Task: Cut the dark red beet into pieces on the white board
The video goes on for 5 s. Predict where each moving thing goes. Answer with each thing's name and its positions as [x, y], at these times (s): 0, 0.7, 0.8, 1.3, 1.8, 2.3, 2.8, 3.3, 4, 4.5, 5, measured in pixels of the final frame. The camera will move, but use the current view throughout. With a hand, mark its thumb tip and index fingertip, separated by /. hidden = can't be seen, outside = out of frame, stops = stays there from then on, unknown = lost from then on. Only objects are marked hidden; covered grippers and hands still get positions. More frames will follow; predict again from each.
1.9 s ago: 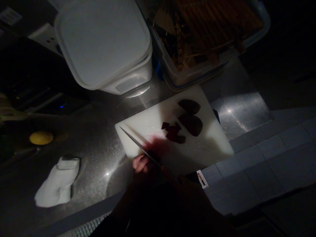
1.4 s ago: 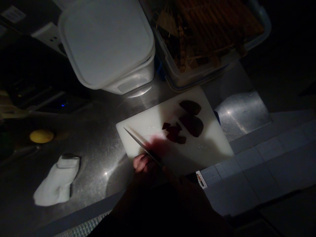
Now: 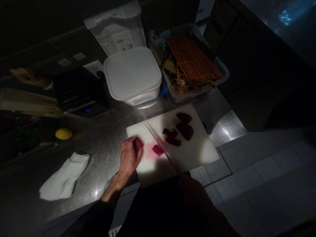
long kitchen knife: [169, 157] [181, 157] [183, 160] [189, 169] [186, 167] [186, 166] [185, 160] [193, 168] [192, 174] [191, 171] [195, 174]
rounded dark red beet wedge: [139, 144] [138, 143] [138, 143] [138, 143] [138, 143] [138, 143] [138, 143] [139, 134] stops
left hand: [143, 149]/[138, 140] [159, 151]/[159, 153] [159, 150]/[158, 151] [161, 154]/[163, 148] [162, 160]/[167, 151] [163, 156]/[166, 148] [155, 155]/[157, 148] [143, 137]/[135, 125] [162, 158]/[166, 154] stops
right hand: [182, 181]/[174, 164] [198, 182]/[190, 165] [201, 187]/[194, 169] [208, 190]/[201, 180] [215, 194]/[192, 173] [216, 194]/[192, 174] [204, 181]/[192, 165] [214, 189]/[204, 174] [232, 208]/[205, 184] [228, 204]/[204, 184] [234, 211]/[210, 190]

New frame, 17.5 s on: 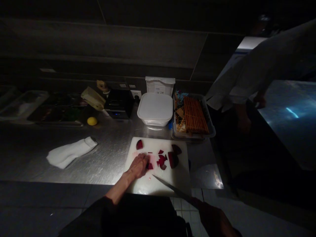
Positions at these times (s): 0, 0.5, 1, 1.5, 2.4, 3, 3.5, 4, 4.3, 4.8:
long kitchen knife: [179, 192] [161, 173] hidden hidden [142, 188] stops
small dark red beet block: [149, 166] [132, 158] [131, 168] [106, 176] [111, 175] [105, 180] [103, 182] [100, 181] stops
left hand: [148, 168]/[149, 164] [131, 160]/[132, 160] unknown
right hand: [205, 209]/[193, 200] [168, 180]/[163, 174] [131, 168]/[134, 165] [111, 172]/[110, 171] [114, 171]/[117, 170] [107, 183]/[102, 184] [106, 187]/[104, 186] [103, 188]/[101, 186] [101, 190]/[100, 188] [100, 190]/[102, 189]

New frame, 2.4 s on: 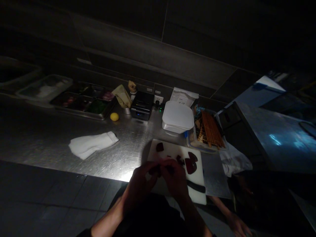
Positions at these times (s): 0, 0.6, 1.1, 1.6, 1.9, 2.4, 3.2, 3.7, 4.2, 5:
small dark red beet block: [158, 170] [157, 173] [157, 175] [156, 173] [157, 174] [157, 175] [158, 175] [158, 174] [158, 175] [158, 177]
left hand: [157, 172]/[161, 165] [155, 172]/[154, 172] [157, 180]/[156, 175] [157, 180]/[158, 174] [156, 181]/[157, 176] [155, 182]/[157, 175] [156, 182]/[157, 175] [158, 181]/[156, 175] [155, 183]/[156, 180] [153, 183]/[155, 179]
right hand: [161, 167]/[162, 166] [160, 176]/[155, 176] [161, 179]/[160, 178] [159, 180]/[159, 178] [158, 181]/[160, 179] [159, 181]/[160, 181] [159, 181]/[160, 180] [159, 180]/[159, 175] [162, 179]/[158, 179] [161, 180]/[160, 177]

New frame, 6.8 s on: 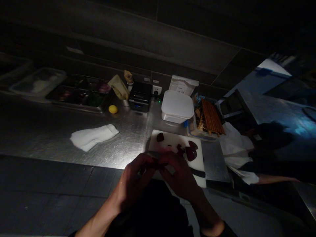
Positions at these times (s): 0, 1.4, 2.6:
right hand: [160, 167]/[158, 166] [161, 167]/[157, 157] [164, 168]/[163, 164]

